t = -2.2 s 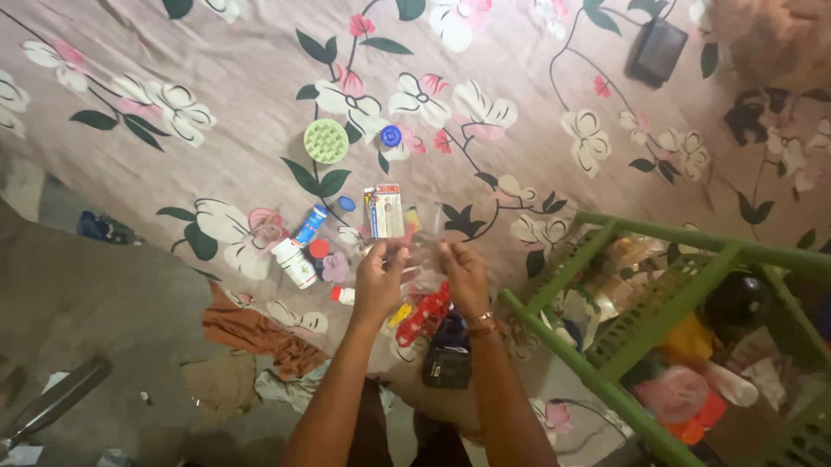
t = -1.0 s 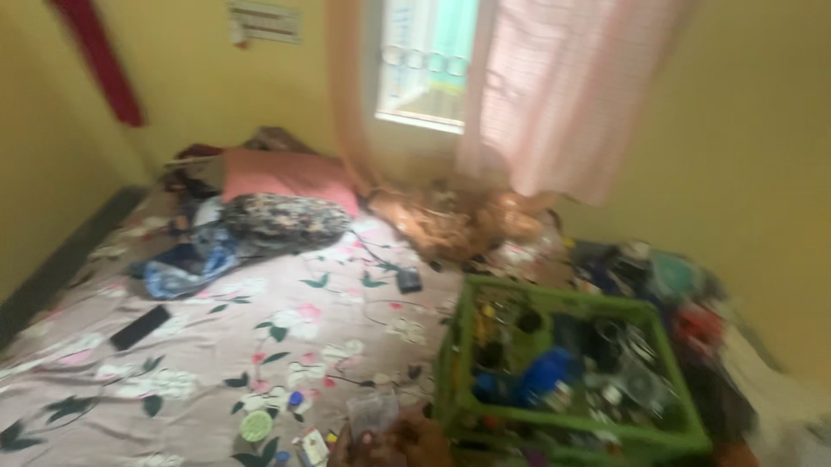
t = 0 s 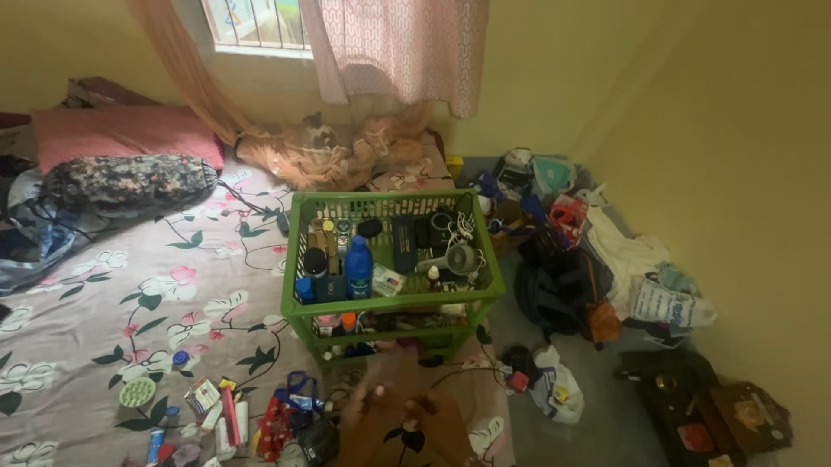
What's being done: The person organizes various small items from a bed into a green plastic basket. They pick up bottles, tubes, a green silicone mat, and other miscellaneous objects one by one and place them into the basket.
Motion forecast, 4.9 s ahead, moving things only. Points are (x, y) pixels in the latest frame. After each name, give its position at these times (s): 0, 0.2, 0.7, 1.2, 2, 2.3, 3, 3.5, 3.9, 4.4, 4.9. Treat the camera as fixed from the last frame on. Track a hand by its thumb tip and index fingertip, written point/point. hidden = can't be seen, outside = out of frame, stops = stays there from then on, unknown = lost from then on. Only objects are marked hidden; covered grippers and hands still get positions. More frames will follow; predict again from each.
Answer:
clear plastic case: (393, 381) (407, 380) (414, 360) hidden hidden hidden hidden hidden hidden hidden hidden
left hand: (382, 393)/(382, 379) (392, 390)/(395, 386) (399, 362)/(395, 364) (359, 366)/(364, 371) (256, 393)/(257, 395) (285, 380)/(280, 381) (281, 422)/(273, 425) outside outside outside outside
right hand: (411, 397)/(408, 405) (427, 394)/(422, 402) (430, 370)/(433, 385) (388, 317)/(390, 324) (388, 336)/(395, 321) (404, 354)/(409, 344) (419, 350)/(422, 350) (348, 362)/(351, 364) (290, 404)/(292, 407) (199, 454)/(183, 458) outside

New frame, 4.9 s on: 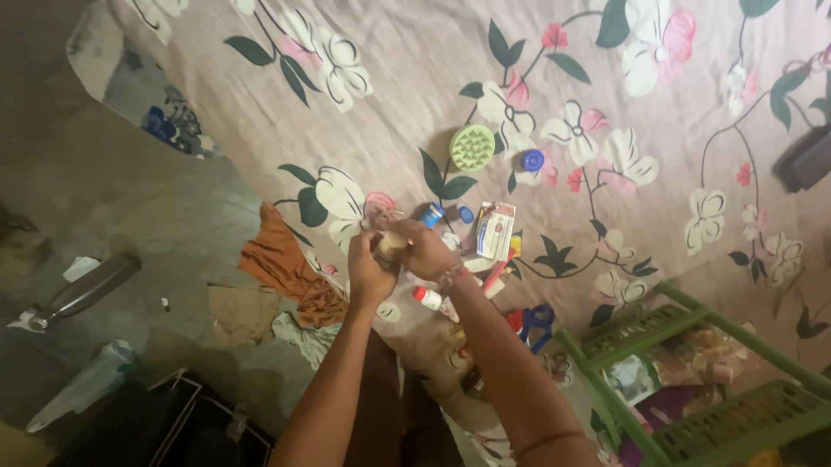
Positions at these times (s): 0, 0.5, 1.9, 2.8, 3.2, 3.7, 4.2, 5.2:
white pill bottle: (390, 246) (399, 232) outside outside outside outside outside outside
left hand: (398, 253)/(379, 232) (403, 242)/(389, 218) outside outside outside outside outside outside
right hand: (390, 250)/(384, 223) (403, 241)/(407, 212) outside outside outside outside outside outside

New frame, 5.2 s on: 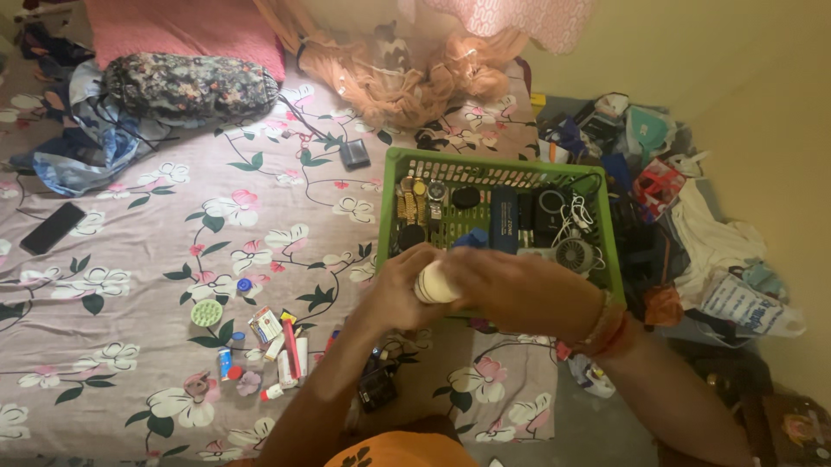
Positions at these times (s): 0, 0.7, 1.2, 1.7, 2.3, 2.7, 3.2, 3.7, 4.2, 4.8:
white pill bottle: (436, 283) (446, 269) (467, 230) (492, 195) (459, 226) (449, 235) (439, 245) stops
left hand: (453, 301)/(450, 260) (464, 285)/(454, 252) (484, 249)/(476, 205) (388, 217)/(383, 202) (382, 231)/(380, 211) (382, 234)/(381, 210) (382, 235)/(381, 210) (383, 234)/(383, 210) (377, 241)/(379, 217) (277, 341)/(270, 342)
right hand: (470, 296)/(440, 266) (472, 282)/(450, 248) (466, 233)/(474, 203) (496, 193)/(496, 170) (475, 230)/(460, 213) (456, 232)/(459, 214) (450, 249)/(450, 228) (451, 227)/(458, 230) (566, 245)/(560, 253) (428, 367)/(439, 373)

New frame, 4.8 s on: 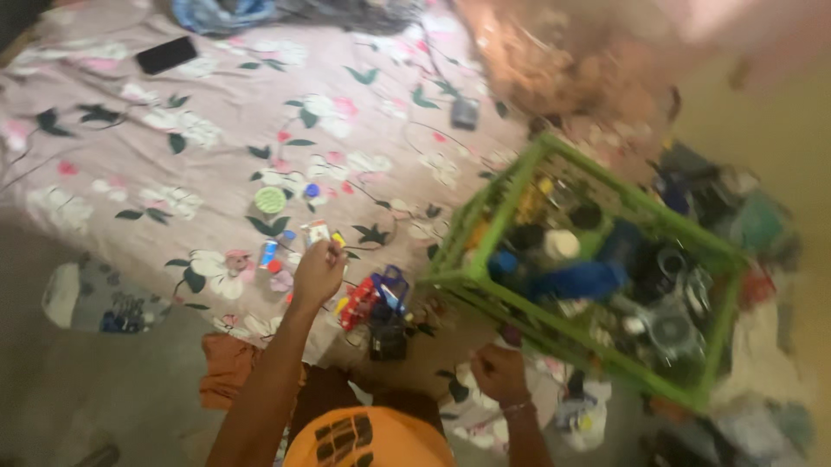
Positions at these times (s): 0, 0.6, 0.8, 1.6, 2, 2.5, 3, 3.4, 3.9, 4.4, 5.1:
round green silicone scalp brush: (270, 200) (270, 200) (270, 200) (290, 186) (284, 202) (287, 191) (270, 201) (272, 203) (279, 203) (300, 198) (417, 248)
small pink jar with blue lid: (312, 191) (312, 191) (312, 191) (312, 191) (312, 191) (324, 198) (292, 235) (292, 237) (296, 238) (313, 246) (389, 298)
blue tube with blue cap: (267, 253) (267, 253) (267, 253) (267, 253) (267, 253) (267, 253) (267, 253) (313, 236) (316, 201) (350, 187) (517, 275)
left hand: (344, 255)/(337, 252) (293, 299)/(285, 289) (293, 293)/(284, 282) (305, 233)/(302, 234) (280, 228)/(303, 218) (280, 218)/(307, 208) (255, 230)/(287, 215) (259, 231)/(292, 219) (267, 231)/(297, 220) (287, 226)/(324, 223) (372, 241)/(409, 254)
right hand: (472, 354)/(479, 364) (374, 287)/(370, 271) (361, 270)/(353, 253) (310, 218)/(309, 195) (341, 220)/(333, 201) (334, 219)/(336, 207) (337, 245)/(319, 239) (334, 263)/(328, 250) (343, 234)/(350, 224) (376, 228)/(388, 207) (489, 311)/(516, 287)

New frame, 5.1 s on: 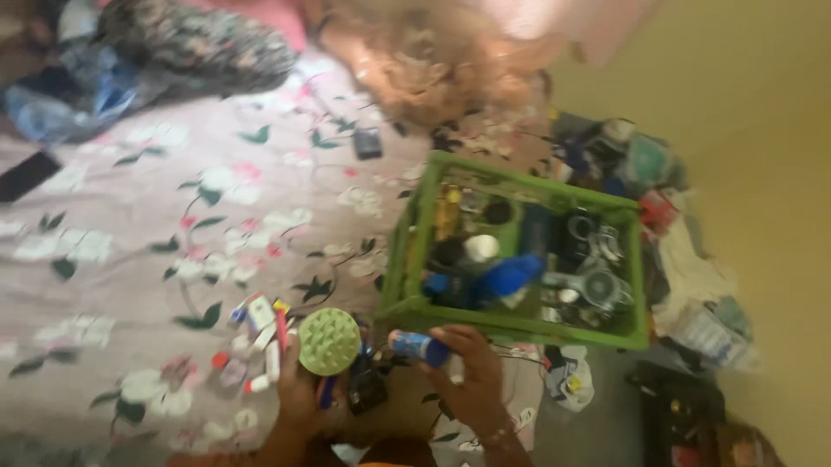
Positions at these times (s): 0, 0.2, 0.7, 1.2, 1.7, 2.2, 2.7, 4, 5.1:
round green silicone scalp brush: (328, 341) (385, 331) (448, 333) (456, 243) (468, 232) (462, 218) (457, 228) (453, 235) (456, 260)
small pink jar with blue lid: (326, 392) (381, 384) (439, 384) (450, 290) (465, 278) (460, 261) (458, 265) (452, 273) (444, 298)
blue tube with blue cap: (419, 346) (524, 348) (631, 345) (612, 321) (630, 320) (634, 323) (593, 304) (511, 310) (529, 300)
left hand: (294, 335)/(338, 332) (348, 322)/(389, 313) (412, 311)/(460, 311) (424, 226)/(469, 232) (440, 211)/(477, 214) (434, 191)/(468, 203) (439, 203)/(458, 220) (428, 212)/(457, 223) (422, 229)/(462, 245)
right hand: (428, 365)/(442, 334) (523, 365)/(540, 336) (623, 357)/(641, 330) (599, 329)/(616, 306) (626, 338)/(648, 312) (626, 341)/(653, 319) (600, 325)/(612, 300) (505, 324)/(514, 301) (560, 286)/(576, 258)

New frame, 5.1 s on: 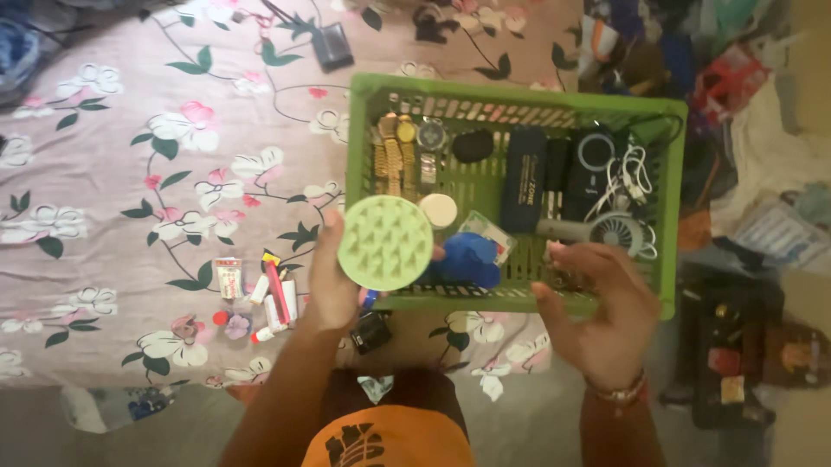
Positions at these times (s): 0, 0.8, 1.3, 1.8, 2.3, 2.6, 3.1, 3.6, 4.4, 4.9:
round green silicone scalp brush: (384, 243) (515, 382) (531, 348) (519, 310) hidden hidden hidden hidden hidden hidden
small pink jar with blue lid: (369, 298) (404, 372) (429, 370) (458, 398) (436, 367) (408, 364) (397, 362) (399, 345) (388, 263) (467, 204)
left hand: (325, 210)/(399, 214) (394, 331)/(438, 317) (416, 391)/(433, 344) (460, 423)/(469, 388) (442, 382)/(445, 362) (416, 381)/(421, 364) (404, 378)/(412, 363) (407, 359)/(414, 347) (391, 269)/(391, 232) (462, 216)/(457, 183)
right hand: (531, 279)/(558, 239) (495, 417)/(537, 354) (515, 364)/(545, 328) (502, 327)/(535, 295) (441, 282)/(467, 254) (449, 259)/(471, 234) (453, 253)/(465, 226) (456, 251)/(464, 226) (480, 302)/(478, 277) (657, 317)/(659, 280)

